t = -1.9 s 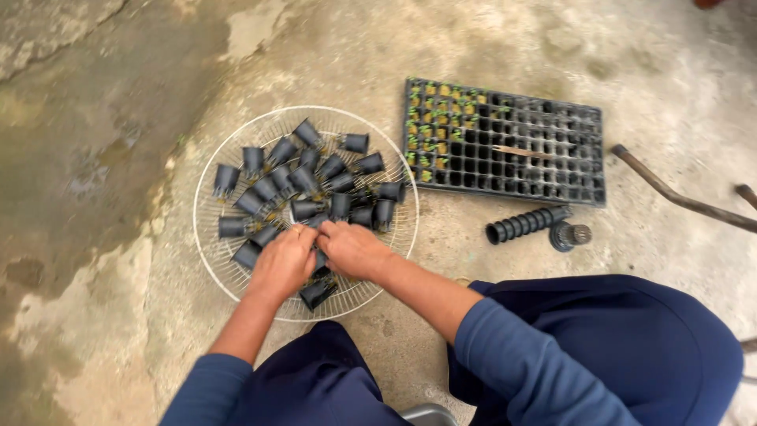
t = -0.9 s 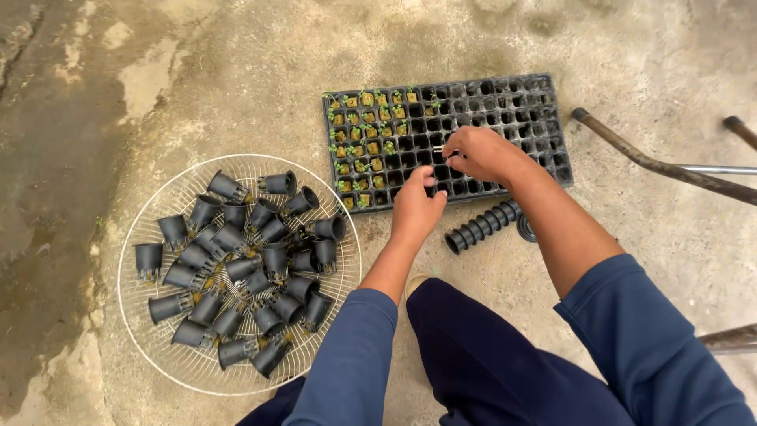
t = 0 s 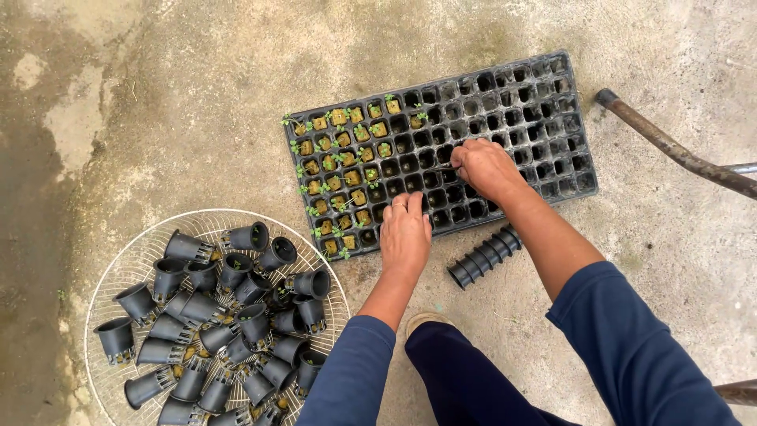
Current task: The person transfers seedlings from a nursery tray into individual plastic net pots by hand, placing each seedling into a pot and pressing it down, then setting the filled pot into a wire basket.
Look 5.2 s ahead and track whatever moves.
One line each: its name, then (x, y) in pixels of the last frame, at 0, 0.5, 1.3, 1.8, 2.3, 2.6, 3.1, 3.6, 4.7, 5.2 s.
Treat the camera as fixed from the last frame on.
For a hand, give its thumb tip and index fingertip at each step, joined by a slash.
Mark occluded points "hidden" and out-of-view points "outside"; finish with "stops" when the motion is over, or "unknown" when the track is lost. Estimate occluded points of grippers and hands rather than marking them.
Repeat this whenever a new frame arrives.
flat wooden stick: (450, 167) (432, 185) (488, 117) (454, 104) (448, 114) (453, 123) (458, 124) (454, 135) (476, 140) (476, 140)
seedling in a rockwool cube: (418, 121) (418, 121) (418, 121) (418, 121) (415, 102) (413, 107) (408, 106) hidden (456, 106) (537, 146)
left hand: (427, 221)/(420, 199) (413, 200)/(417, 197) (422, 166)/(419, 156) (407, 128)/(404, 121) (405, 130)/(401, 121) (405, 133)/(402, 124) (414, 118)/(414, 97) (418, 125)/(411, 117) (450, 108)/(452, 104) (495, 249)/(484, 225)
right hand: (464, 169)/(458, 163) (445, 174)/(432, 144) (473, 115)/(466, 119) (444, 93)/(445, 91) (433, 100)/(433, 99) (443, 104)/(439, 106) (446, 102)/(442, 102) (441, 111)/(437, 111) (456, 135)/(461, 107) (537, 160)/(543, 146)

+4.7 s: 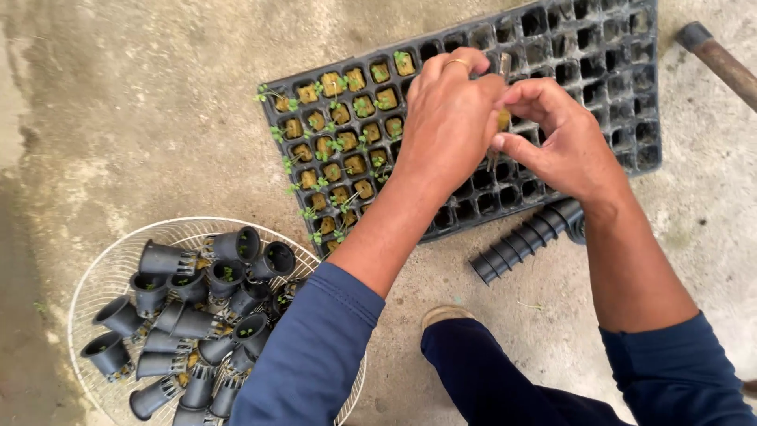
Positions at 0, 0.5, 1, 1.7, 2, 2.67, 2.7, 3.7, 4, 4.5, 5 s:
seedling in a rockwool cube: (503, 118) (606, 163) (527, 238) (525, 229) (529, 225) outside outside outside outside outside outside
black plastic net pot: (486, 269) (486, 269) (488, 286) (467, 301) (464, 287) (392, 346) (380, 359) outside outside outside outside
left hand: (489, 104)/(492, 97) (536, 273)/(524, 244) (490, 300)/(484, 272) (480, 338)/(459, 300) (479, 294)/(448, 254) (367, 354)/(378, 325) (362, 374)/(368, 343) outside outside outside outside
right hand: (496, 140)/(504, 101) (602, 171)/(614, 154) (533, 245)/(527, 234) (530, 240)/(525, 229) (541, 235)/(530, 220) outside outside outside outside outside outside

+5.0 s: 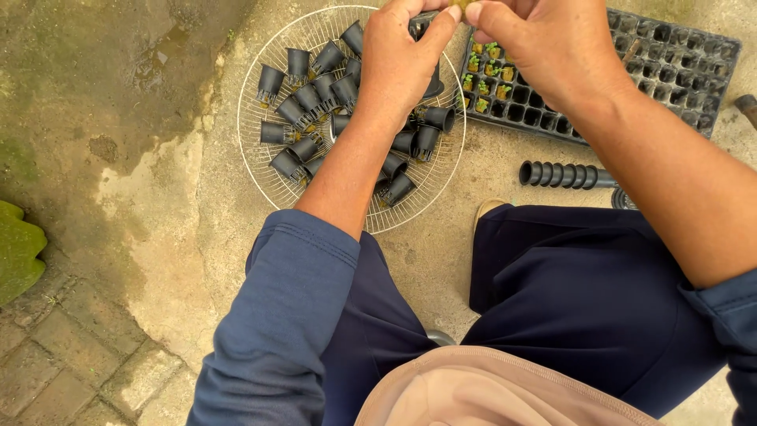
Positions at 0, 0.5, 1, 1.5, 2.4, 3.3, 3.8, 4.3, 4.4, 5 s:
seedling in a rockwool cube: (462, 5) outside outside outside outside outside outside outside outside outside
black plastic net pot: (426, 47) (429, 54) (404, 18) (398, 8) (417, 20) (412, 18) (407, 12) (407, 5) (406, 3) (408, 9)
left hand: (455, 10)/(454, 1) (447, 14)/(452, 2) (427, 41)/outside (404, 37)/outside (457, 5)/outside (448, 1)/outside (426, 26)/outside (420, 32)/outside (418, 32)/outside (416, 33)/outside
right hand: (470, 1)/outside (466, 10)/outside (488, 1)/outside (489, 1)/outside outside outside outside outside outside outside

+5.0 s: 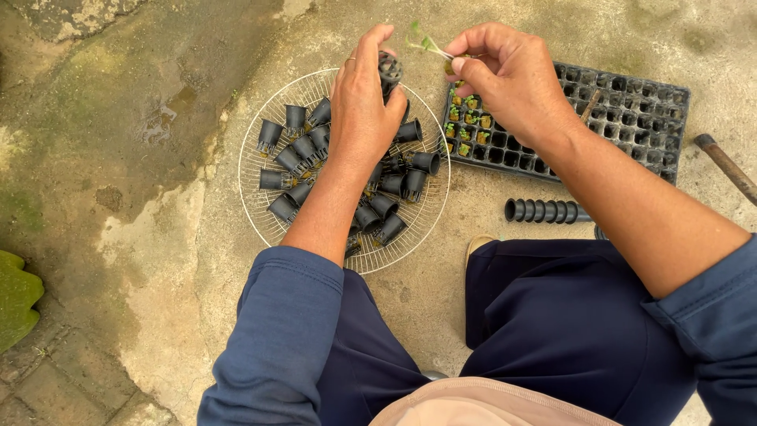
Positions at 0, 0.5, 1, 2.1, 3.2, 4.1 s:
seedling in a rockwool cube: (452, 64) (445, 54) (436, 61) (435, 65) (435, 49) (451, 60)
black plastic net pot: (389, 72) (404, 82) (400, 76) (401, 84) (415, 119) (385, 59)
left hand: (397, 90)/(388, 32) (439, 70)/(421, 69) (426, 62)/(415, 55) (428, 61)/(417, 69) (417, 82)/(415, 59) (396, 82)/(393, 18)
right hand: (458, 61)/(452, 54) (457, 49)/(456, 42) (447, 55)/(447, 46) (447, 61)/(444, 55) (439, 52)/(442, 44) (460, 52)/(455, 51)

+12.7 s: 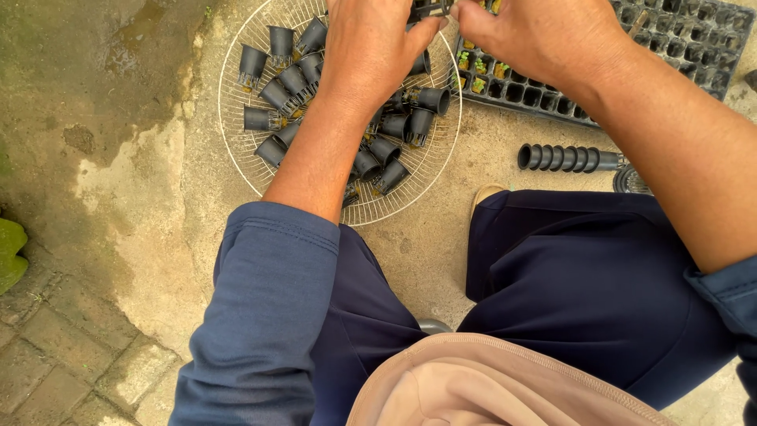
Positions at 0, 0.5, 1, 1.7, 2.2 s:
black plastic net pot: (428, 9) (430, 8) outside outside outside

